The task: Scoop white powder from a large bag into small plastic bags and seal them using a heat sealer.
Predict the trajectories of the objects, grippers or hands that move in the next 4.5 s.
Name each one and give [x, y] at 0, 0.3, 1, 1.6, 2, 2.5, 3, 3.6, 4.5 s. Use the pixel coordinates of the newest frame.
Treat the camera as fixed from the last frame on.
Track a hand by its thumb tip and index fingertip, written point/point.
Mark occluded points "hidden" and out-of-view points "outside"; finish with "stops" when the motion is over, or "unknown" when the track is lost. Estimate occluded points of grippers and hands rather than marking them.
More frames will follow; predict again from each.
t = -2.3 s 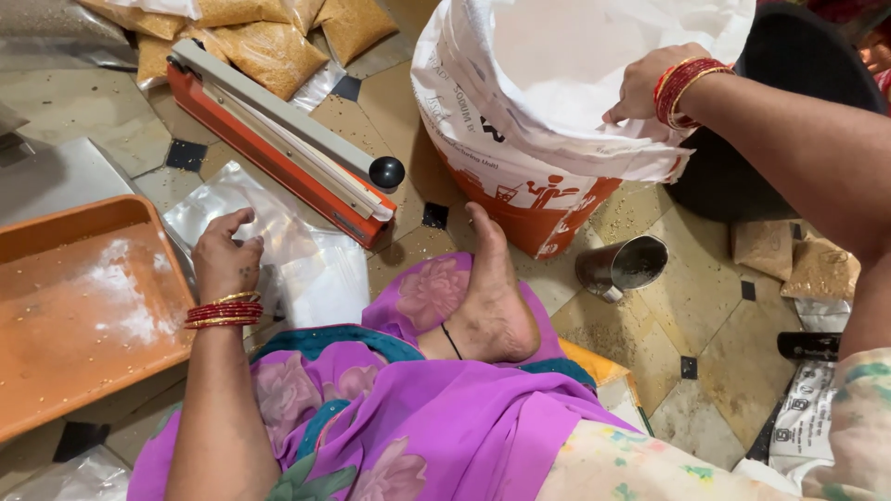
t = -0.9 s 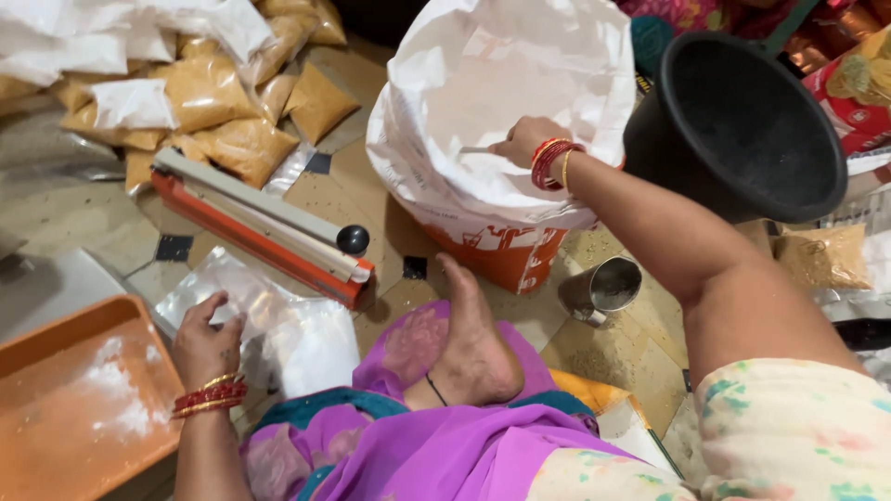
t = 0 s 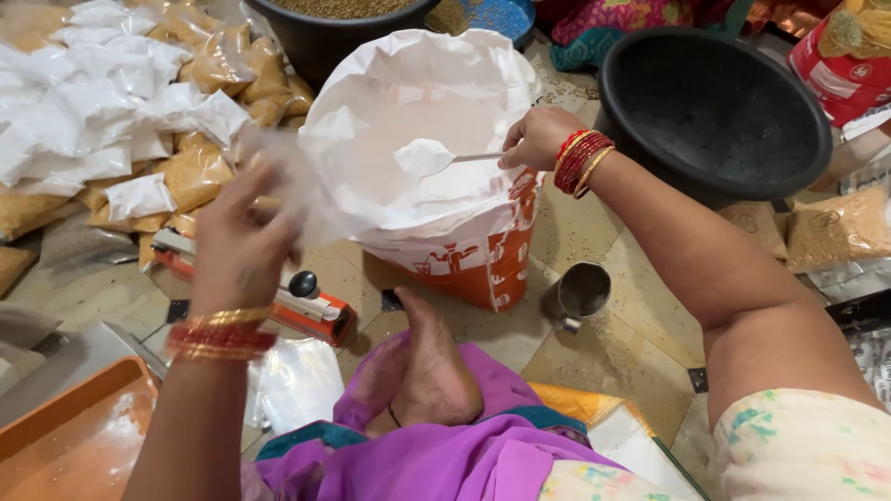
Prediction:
metal spoon: [457, 157] [471, 157] [459, 168] [433, 131] [459, 130] [434, 184] [467, 145] [453, 154] [436, 167]
small clear plastic bag: [306, 188] [372, 143] [417, 186] [393, 176] [382, 167] [384, 156] [397, 163] [395, 146] [391, 114]
left hand: [298, 213]/[284, 170] [368, 154]/[372, 120] [415, 191]/[416, 186] [391, 176]/[390, 164] [384, 174]/[378, 151] [384, 171]/[378, 136] [395, 172]/[388, 148] [421, 164]/[411, 154] [388, 114]/[385, 64]
right hand: [505, 167]/[513, 153] [527, 166]/[530, 149] [495, 158]/[498, 150] [469, 100]/[466, 102] [499, 120]/[499, 118] [463, 187]/[466, 180] [516, 143]/[521, 127] [439, 138]/[444, 138] [471, 166]/[475, 156]

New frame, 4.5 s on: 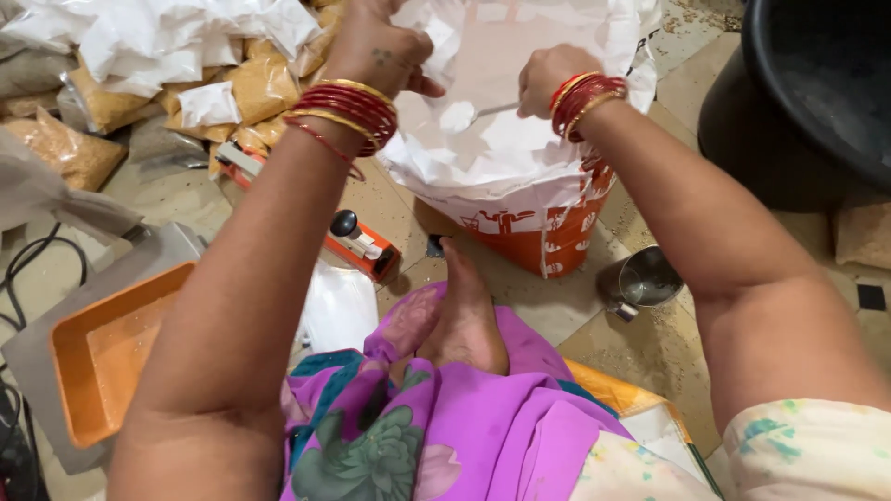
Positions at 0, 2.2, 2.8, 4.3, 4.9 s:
metal spoon: [482, 113] hidden [363, 273] [255, 325] [323, 207]
small clear plastic bag: [434, 45] [189, 378] stops
left hand: [427, 43]/outside outside [269, 478]/[236, 461] [259, 485]/[234, 468] [258, 484]/[235, 469]

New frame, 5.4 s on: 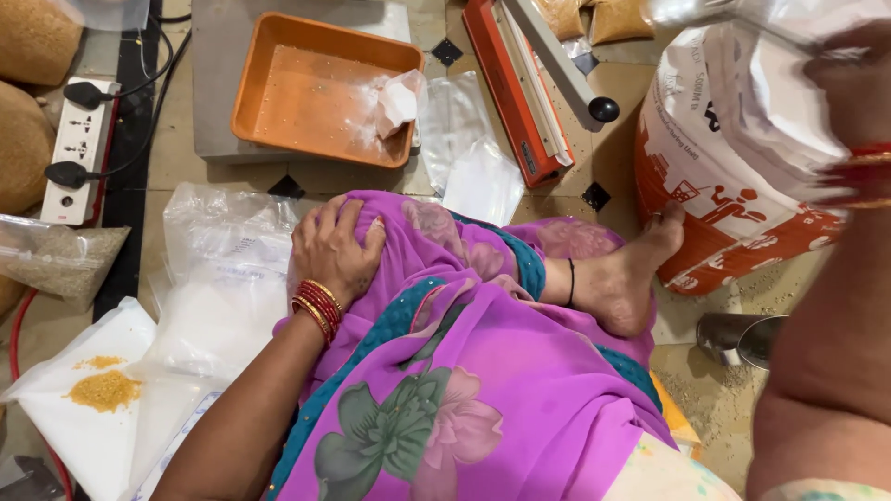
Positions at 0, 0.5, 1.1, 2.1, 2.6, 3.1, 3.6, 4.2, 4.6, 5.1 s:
metal spoon: [738, 14] [431, 93] [473, 101] [800, 138] stops
small clear plastic bag: [398, 104] [398, 104] [398, 104] [398, 104] [398, 104] [398, 104] [398, 104] [402, 75] [397, 69] [486, 140]
left hand: [379, 227]/[359, 203] [374, 228]/[356, 203] [374, 225]/[356, 199] [395, 212]/[372, 187] [504, 240]/[482, 241] [488, 296]/[504, 289] [532, 287]/[508, 283] [394, 115]/[386, 104] [401, 103]/[384, 105] [455, 137]/[450, 137]
right hand: [788, 76]/[799, 65] [474, 80]/[482, 90] [536, 128]/[541, 115] [681, 160]/[678, 154] [584, 219]/[611, 238] [590, 285]/[611, 317] [545, 232]/[559, 234] [497, 215]/[489, 195] [488, 202]/[491, 189] [516, 157]/[509, 131]

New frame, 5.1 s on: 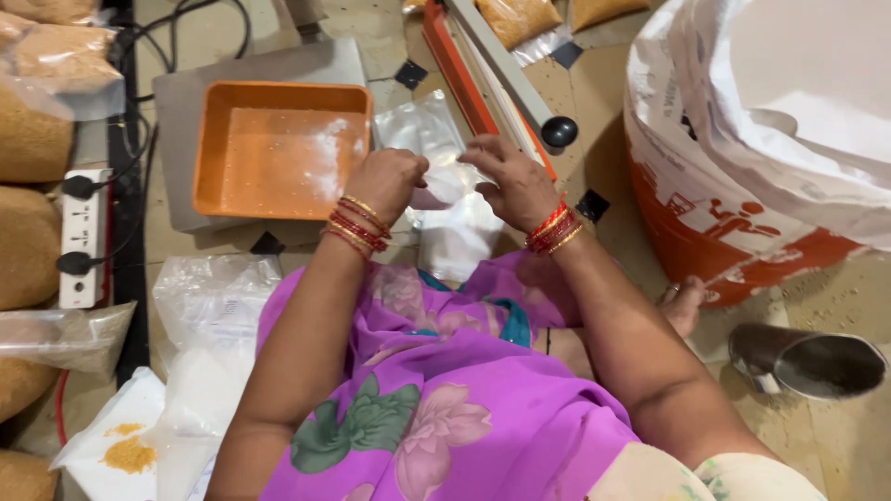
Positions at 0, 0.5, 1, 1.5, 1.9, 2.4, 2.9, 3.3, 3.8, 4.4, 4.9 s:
small clear plastic bag: [439, 188] [460, 192] [450, 197] [459, 193] [478, 162] [472, 144] [462, 138] [471, 134] stops
orange and grey heat sealer: [490, 84] [490, 84] [490, 84] [490, 84] [490, 84] [490, 84] [467, 104] [472, 102] [473, 100] [471, 91] [482, 103]
left hand: [417, 176]/[412, 177] [440, 199]/[436, 198] [440, 194]/[438, 179] [452, 165]/[438, 153] [463, 155]/[475, 179] [474, 144]/[464, 160] [472, 137]/[459, 155] [467, 130]/[457, 145] [457, 123]/[458, 134] [460, 131]/[459, 143] [478, 135]/[474, 135]
right hand: [482, 189]/[468, 164] [483, 206]/[490, 205] [476, 207]/[484, 199] [471, 187]/[480, 185] [497, 148]/[503, 155] [552, 113]/[551, 112] [516, 123]/[529, 116] [522, 114]/[532, 126] [528, 112]/[534, 137] [533, 101]/[538, 123] [570, 103]/[542, 115]

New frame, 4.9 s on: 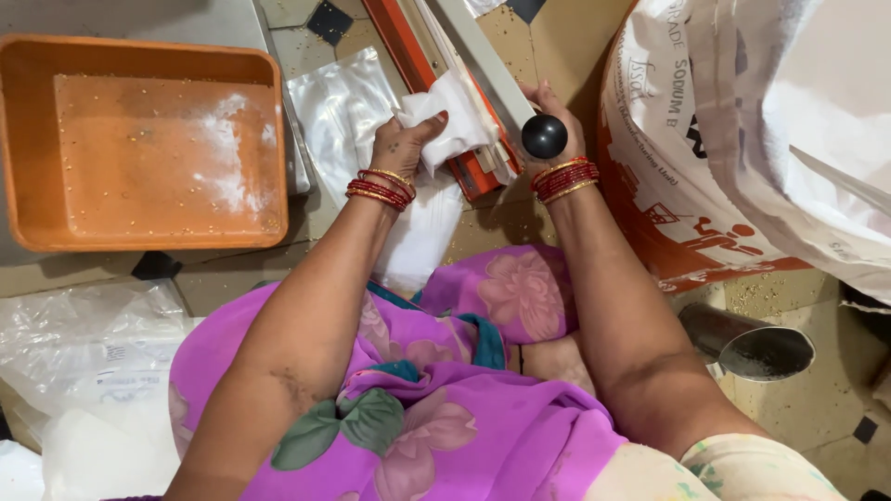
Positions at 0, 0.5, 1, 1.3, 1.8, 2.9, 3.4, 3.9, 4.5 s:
small clear plastic bag: [448, 120] [448, 122] [443, 177] [443, 167] [431, 156] hidden hidden hidden hidden
left hand: [444, 114]/[436, 109] [434, 132]/[413, 110] [432, 187]/[426, 170] [432, 171]/[429, 159] [426, 156]/[424, 148] [301, 81]/[302, 78] [325, 91]/[323, 91] [343, 104]/[343, 99] [356, 107]/[348, 103]
right hand: [550, 79]/[514, 87] [476, 152]/[471, 143] [453, 181]/[450, 160] [451, 171]/[450, 153] [441, 176]/[442, 151] [418, 184]/[419, 170] [431, 231]/[438, 185] [437, 211]/[439, 174] [441, 198]/[438, 188]

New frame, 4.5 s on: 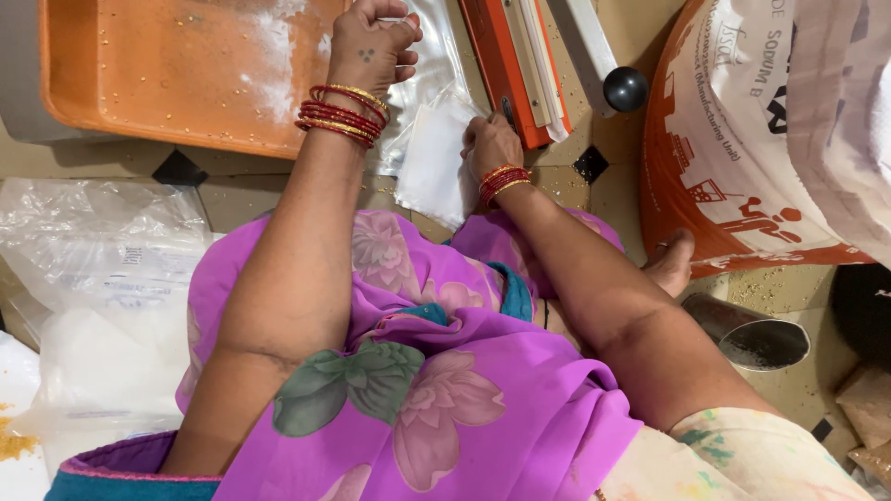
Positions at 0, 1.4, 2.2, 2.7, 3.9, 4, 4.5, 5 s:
metal spoon: hidden hidden hidden hidden outside [880, 93] [807, 86] [861, 63]
small clear plastic bag: [440, 159] [440, 141] [472, 98] [475, 86] [448, 14] [449, 13] [452, 18] [472, 14]
left hand: [417, 21]/[406, 15] [441, 91]/[412, 87] [474, 92]/[427, 91] [454, 70]/[441, 75] [447, 52]/[452, 5] [452, 52]/[451, 6] [460, 55]/[454, 17] [469, 63]/[481, 19]
right hand: [470, 147]/[469, 136] [461, 122]/[454, 120] [489, 66]/[501, 51] [492, 64]/[488, 67] outside outside [816, 116]/[822, 116] [874, 113]/[879, 111]

